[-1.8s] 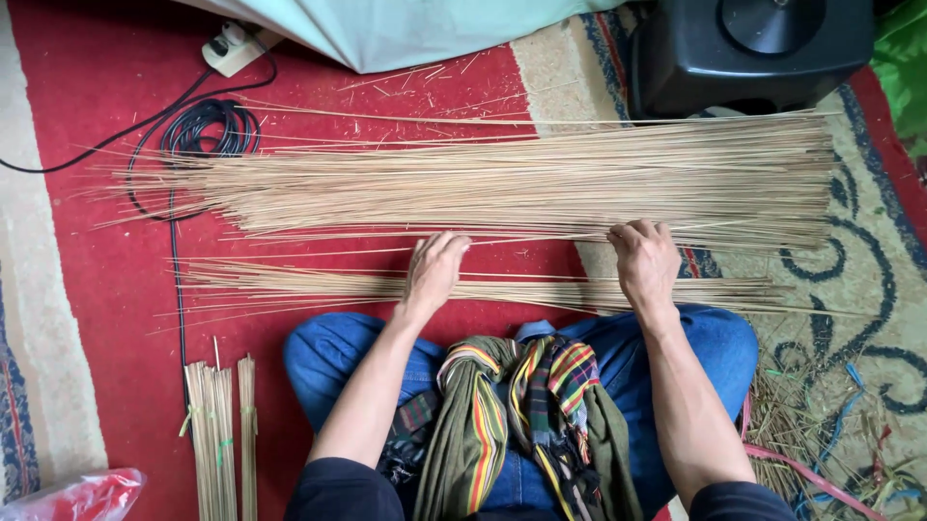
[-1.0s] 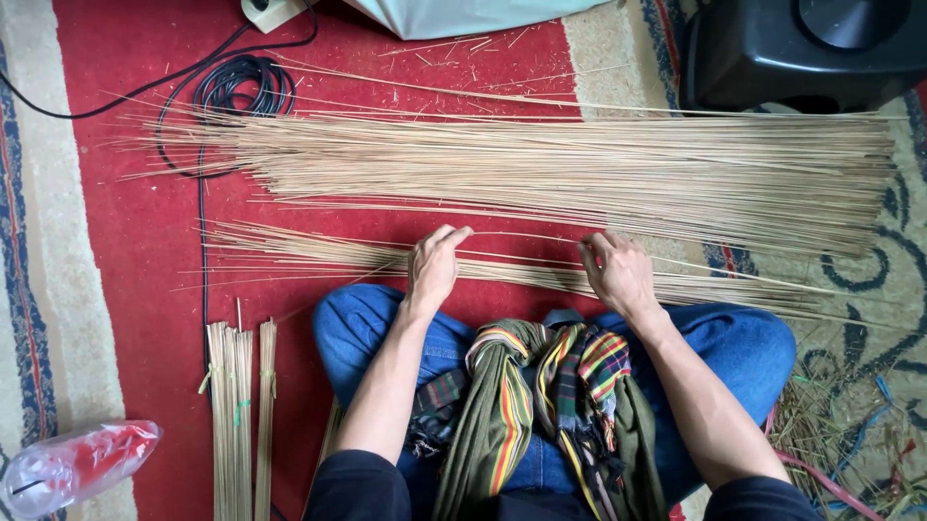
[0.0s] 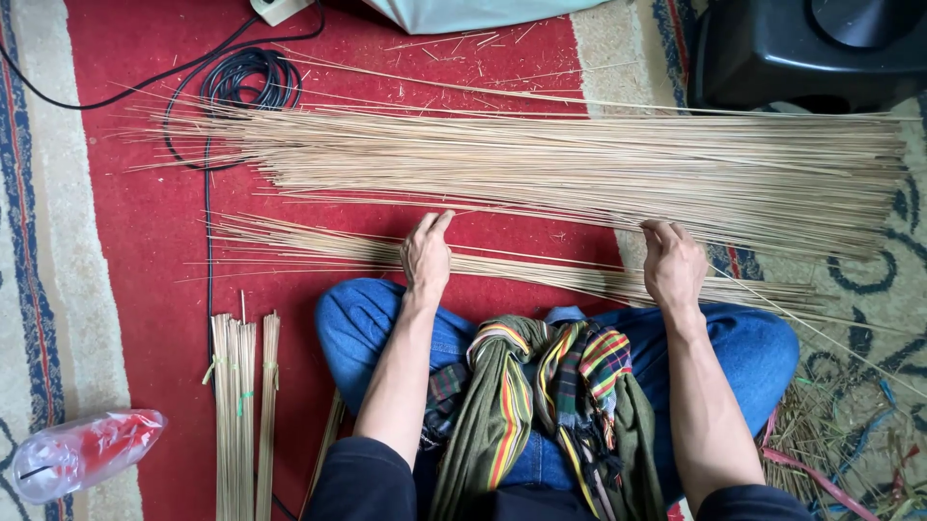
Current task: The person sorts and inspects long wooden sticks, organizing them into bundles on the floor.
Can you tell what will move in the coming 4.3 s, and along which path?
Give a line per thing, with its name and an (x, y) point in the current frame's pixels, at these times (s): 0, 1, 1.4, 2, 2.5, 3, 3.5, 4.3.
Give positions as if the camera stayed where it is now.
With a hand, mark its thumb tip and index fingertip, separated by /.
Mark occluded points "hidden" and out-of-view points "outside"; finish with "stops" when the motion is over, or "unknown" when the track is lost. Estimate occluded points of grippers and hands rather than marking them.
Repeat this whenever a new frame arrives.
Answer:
long thin wooden stick: (547, 211) (544, 219) (543, 229) (537, 251) hidden hidden hidden hidden
left hand: (438, 236)/(452, 213) (451, 225)/(455, 206) (457, 230)/(467, 221) (460, 257)/(472, 244) (485, 263)/(488, 259) (493, 230)/(495, 215) (487, 229)/(492, 217) (489, 223)/(490, 222)
right hand: (646, 233)/(642, 228) (627, 246)/(620, 240) (618, 249)/(612, 244) (599, 265)/(595, 256) (579, 277)/(577, 268) (615, 234)/(616, 226) (615, 239)/(617, 235) (615, 241)/(614, 236)

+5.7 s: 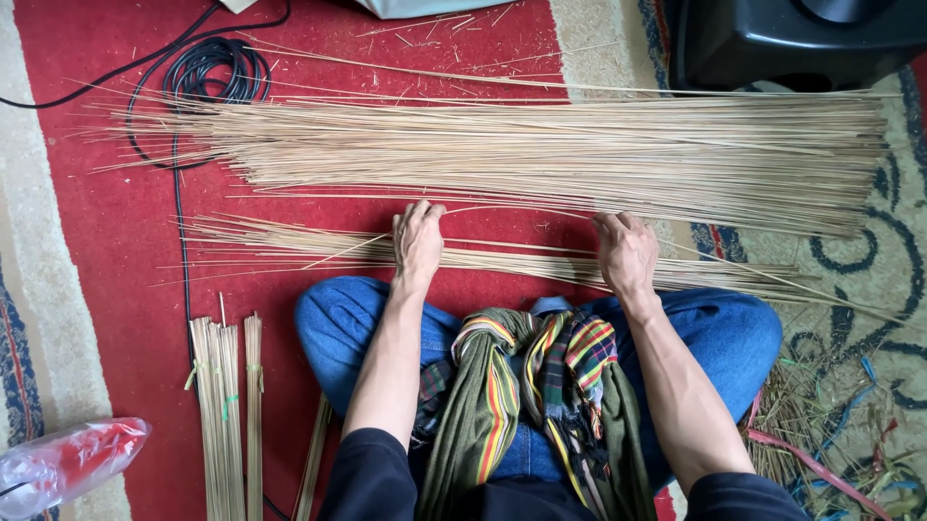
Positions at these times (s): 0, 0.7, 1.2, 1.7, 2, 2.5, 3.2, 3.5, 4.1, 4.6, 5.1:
long thin wooden stick: (521, 207) (519, 222) (513, 239) (517, 246) hidden hidden hidden hidden hidden hidden hidden
long thin wooden stick: hidden hidden hidden hidden hidden hidden (531, 244) (530, 240) (524, 198) (523, 242) (507, 227)
left hand: (433, 220)/(444, 213) (437, 226)/(437, 225) (439, 240)/(440, 241) (480, 253)/(475, 233) (478, 277)/(485, 240) (491, 263)/(486, 249) (478, 245)/(482, 243) (485, 239)/(488, 235) (441, 212)/(453, 205) (457, 243)/(469, 242) (431, 235)/(440, 236)
right hand: (591, 222)/(593, 220) (586, 231)/(585, 229) (569, 247)/(570, 240) (565, 258)/(565, 247) (548, 288)/(555, 248) (564, 264)/(563, 254) (579, 253)/(582, 251) (576, 249)/(580, 245) (611, 228)/(612, 226) (577, 261)/(582, 248) (574, 242)/(571, 241)

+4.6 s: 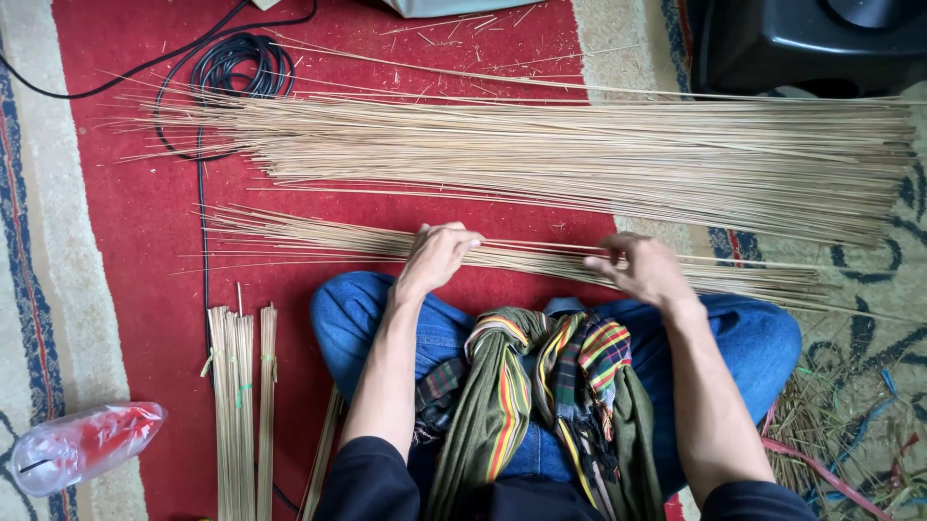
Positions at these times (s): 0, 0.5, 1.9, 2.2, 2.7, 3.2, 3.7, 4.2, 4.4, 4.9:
long thin wooden stick: (539, 243) (524, 227) (530, 248) (532, 250) (522, 240) (538, 236) (539, 258) (538, 246) (537, 240) (542, 257)
left hand: (473, 242)/(485, 241) (447, 233)/(456, 235) (486, 248)/(477, 236) (498, 252)/(504, 250) (491, 240)/(496, 247) (486, 240)/(480, 228) (518, 257)/(518, 259) (482, 242)/(468, 250) (482, 235)/(469, 246) (524, 257)/(522, 256)
right hand: (594, 264)/(599, 250) (591, 244)/(587, 243) (585, 260)/(581, 264) (561, 264)/(557, 261) (549, 254)/(546, 252) (608, 249)/(602, 244) (568, 264)/(567, 267) (602, 257)/(595, 258) (600, 254)/(595, 253) (569, 263)/(565, 261)

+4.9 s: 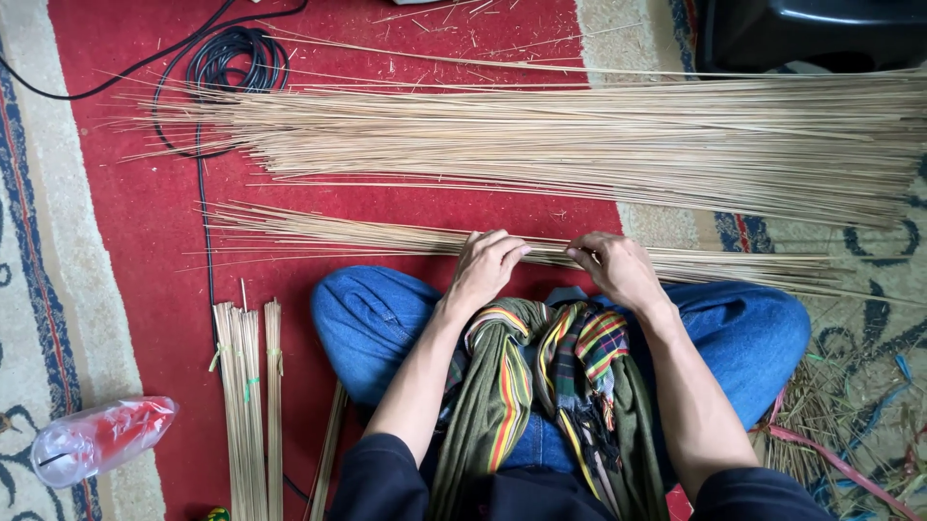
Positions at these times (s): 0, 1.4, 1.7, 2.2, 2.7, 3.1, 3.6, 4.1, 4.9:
left hand: (528, 249)/(526, 248) (499, 237)/(493, 228) (535, 243)/(538, 241) (527, 238)/(532, 239) (534, 256)/(532, 247) (522, 242)/(529, 241) (487, 244)/(489, 239) (536, 252)/(548, 250) (543, 257)/(551, 256)
right hand: (574, 255)/(570, 252) (623, 246)/(616, 242) (581, 248)/(576, 245) (571, 240)/(567, 239) (594, 251)/(590, 250) (566, 242)/(562, 240) (617, 244)/(615, 243) (560, 249)/(557, 246) (576, 258)/(574, 255)

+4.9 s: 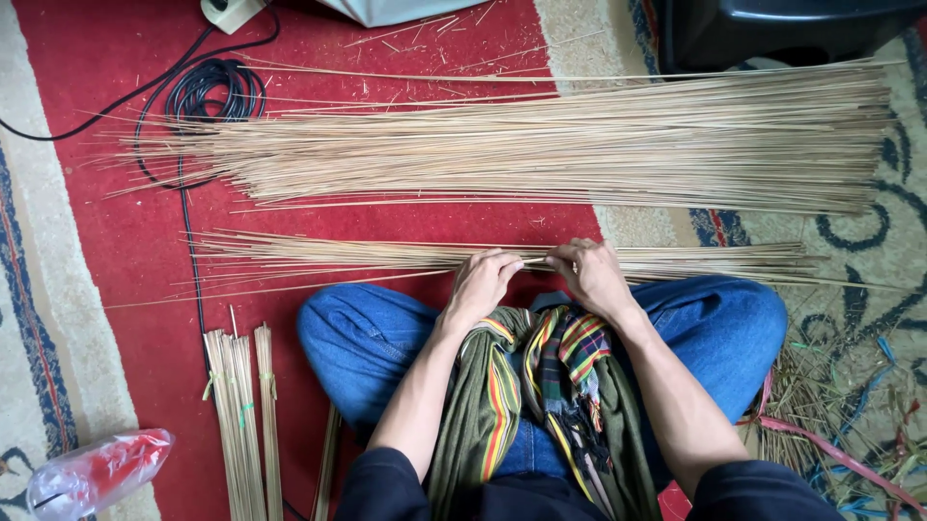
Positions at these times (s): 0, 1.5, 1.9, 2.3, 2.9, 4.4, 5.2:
long thin wooden stick: (532, 259) (529, 254) (531, 253) (528, 246) (526, 253) (509, 227) (516, 201)
left hand: (518, 263)/(526, 261) (496, 259)/(502, 256) (511, 259)/(519, 257) (506, 254)/(514, 251) (499, 259)/(505, 257) (417, 236)/(420, 235) (405, 234)/(414, 233)
right hand: (550, 262)/(549, 259) (567, 256)/(563, 258) (552, 255)/(551, 259) (549, 247)/(543, 253) (557, 253)/(552, 255) (598, 239)/(601, 239) (638, 221)/(632, 226)

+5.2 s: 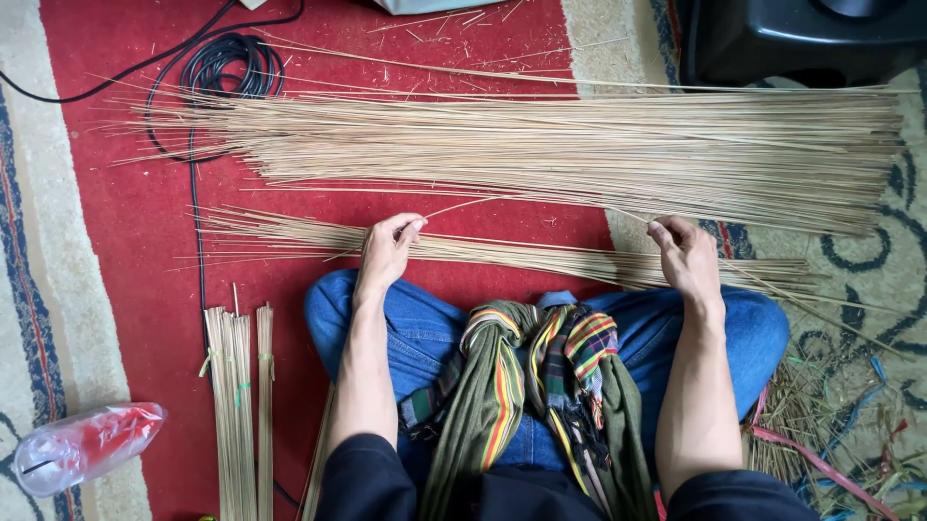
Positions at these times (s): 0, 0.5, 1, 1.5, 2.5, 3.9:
long thin wooden stick: (533, 197) (531, 190) (529, 189) (527, 248) hidden hidden
left hand: (419, 222)/(428, 222) (413, 215)/(424, 211) (415, 217)/(423, 212) (494, 252)/(487, 242) (459, 249)/(462, 241) (489, 210)/(492, 206)
right hand: (654, 225)/(647, 231) (646, 224)/(640, 230) (646, 222)/(642, 230) (572, 258)/(570, 255) (582, 266)/(578, 257) (600, 221)/(605, 219)

